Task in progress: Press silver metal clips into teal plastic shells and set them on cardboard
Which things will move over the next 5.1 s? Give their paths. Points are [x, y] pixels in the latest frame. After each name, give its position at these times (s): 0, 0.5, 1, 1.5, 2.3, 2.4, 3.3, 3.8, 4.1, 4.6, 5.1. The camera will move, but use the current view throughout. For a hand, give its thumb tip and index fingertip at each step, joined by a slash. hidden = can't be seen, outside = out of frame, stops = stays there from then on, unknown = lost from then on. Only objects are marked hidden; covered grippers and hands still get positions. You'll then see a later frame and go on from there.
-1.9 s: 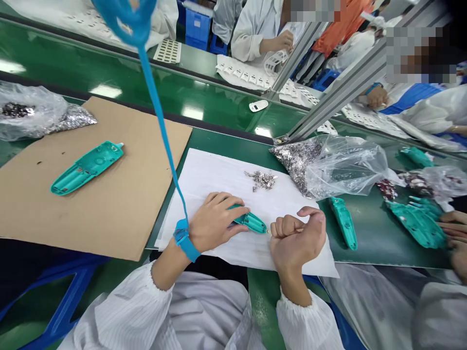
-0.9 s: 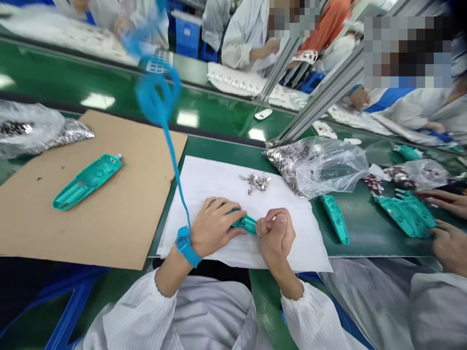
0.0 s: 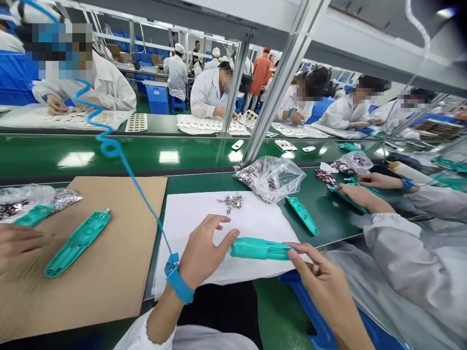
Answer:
teal plastic shell: [261, 250] [304, 220] [295, 215] [294, 216] stops
teal plastic shell: [78, 242] [78, 242] [78, 242] [81, 249] [152, 238] [187, 227] [211, 227] stops
left hand: [235, 229]/[231, 225] [214, 238]/[209, 235] [173, 237]/[169, 233] [76, 270]/[59, 258] [155, 253]/[144, 248] [190, 242]/[174, 227] [219, 255]/[211, 231] [219, 258]/[215, 231] [221, 259]/[213, 224] [223, 258]/[215, 224] [224, 256]/[215, 226]
right hand: [290, 254]/[286, 249] [315, 241]/[317, 233] [305, 235]/[300, 229] [233, 216]/[234, 215] [229, 213]/[225, 215] [229, 212]/[227, 217] [237, 223]/[237, 228] [242, 223]/[237, 224] [242, 224]/[240, 228] [237, 228]/[236, 232] [238, 229]/[232, 229]

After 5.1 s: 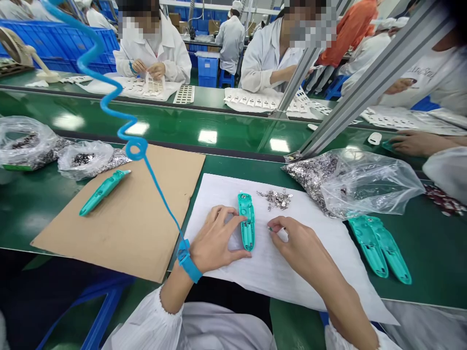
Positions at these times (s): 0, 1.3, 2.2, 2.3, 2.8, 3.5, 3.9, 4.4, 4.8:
small silver metal clip: [269, 227] [251, 247] [250, 241] hidden hidden hidden hidden hidden hidden
left hand: [254, 258]/[249, 221] [253, 257]/[248, 222] [253, 258]/[249, 217] [253, 258]/[250, 220] [253, 261]/[246, 225] [255, 260]/[245, 226] [256, 262]/[246, 225] [253, 263]/[242, 230] [245, 249]/[246, 231]
right hand: [277, 232]/[269, 230] [256, 245]/[254, 252] [257, 230]/[262, 239] [302, 194]/[296, 226] [271, 183]/[272, 209] [261, 187]/[264, 213] [262, 190]/[264, 213] [273, 185]/[272, 213] [268, 192]/[269, 219]

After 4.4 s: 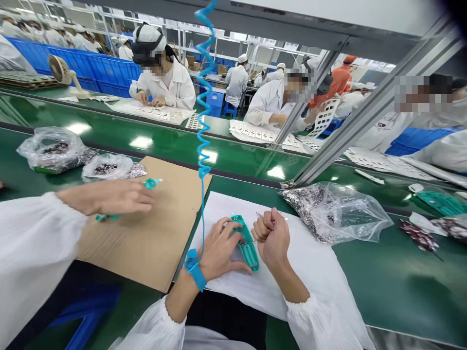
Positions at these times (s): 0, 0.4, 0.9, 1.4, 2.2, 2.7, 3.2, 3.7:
left hand: [254, 278]/[244, 245] [247, 264]/[248, 247] [249, 262]/[248, 246] [247, 259]/[245, 244] [251, 265]/[249, 248] stops
right hand: [273, 206]/[272, 231] [269, 212]/[270, 235] [258, 212]/[260, 236] [254, 218]/[251, 240] [301, 244]/[285, 238] [285, 240]/[274, 242] [293, 247]/[280, 248] [289, 244]/[277, 245]

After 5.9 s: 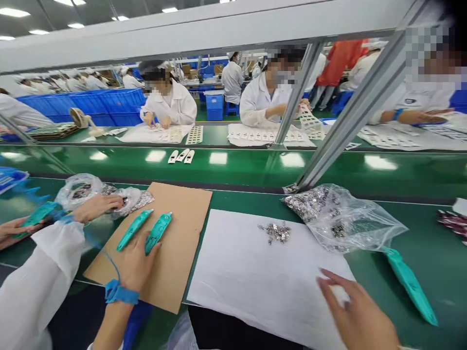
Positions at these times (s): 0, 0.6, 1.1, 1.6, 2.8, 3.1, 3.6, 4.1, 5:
teal plastic shell: [158, 232] [225, 250] [242, 252] stops
small silver metal clip: hidden hidden hidden [254, 264] [244, 274] [245, 273] [246, 277] [248, 280] [243, 273]
left hand: [157, 240]/[150, 231] [226, 261]/[218, 235] [250, 285]/[241, 243] [247, 291]/[242, 246] [248, 287]/[242, 252] [248, 287]/[242, 252] [248, 288]/[242, 252] [249, 288]/[241, 253] [249, 285]/[242, 248]
right hand: [312, 276]/[311, 269] [271, 241]/[270, 239] [278, 244]/[272, 242] [259, 264]/[256, 268] [247, 275]/[245, 280] [247, 274]/[245, 279] [250, 283]/[245, 277] [252, 283]/[250, 282] [248, 280]/[242, 271]

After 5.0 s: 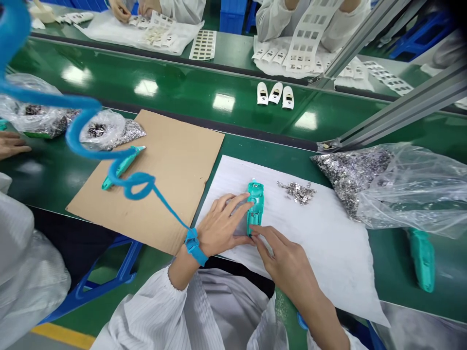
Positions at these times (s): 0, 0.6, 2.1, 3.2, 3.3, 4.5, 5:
left hand: [255, 241]/[254, 205] [255, 249]/[253, 211] [261, 251]/[259, 217] [255, 233]/[254, 223] [255, 232]/[254, 222] [253, 224]/[250, 217] [254, 225]/[249, 218]
right hand: [258, 239]/[251, 229] [255, 237]/[253, 229] [294, 192]/[280, 197] [282, 201]/[266, 203] [280, 203]/[265, 206] [314, 209]/[297, 204] [306, 207]/[288, 206]

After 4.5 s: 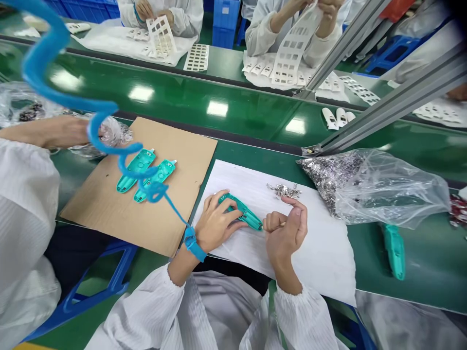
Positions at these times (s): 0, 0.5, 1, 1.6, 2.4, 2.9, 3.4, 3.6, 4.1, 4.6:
teal plastic shell: [242, 211] [241, 211] [240, 212] [240, 212] [236, 214] [245, 216] [389, 248] [384, 240] [384, 240] [383, 246]
left hand: [246, 224]/[243, 217] [246, 225]/[242, 218] [246, 225]/[243, 218] [246, 226]/[242, 219] [242, 226]/[240, 219] [234, 217]/[242, 196] [233, 214]/[236, 193] [226, 212]/[230, 197] [196, 185]/[193, 171] [160, 195]/[150, 185]
right hand: [298, 207]/[283, 203] [291, 206]/[276, 205] [305, 215]/[288, 213] [299, 217]/[284, 215] [270, 217]/[255, 218] [246, 223]/[251, 214] [376, 255]/[377, 255] [369, 243]/[370, 241] [368, 236]/[361, 237] [291, 205]/[287, 204]

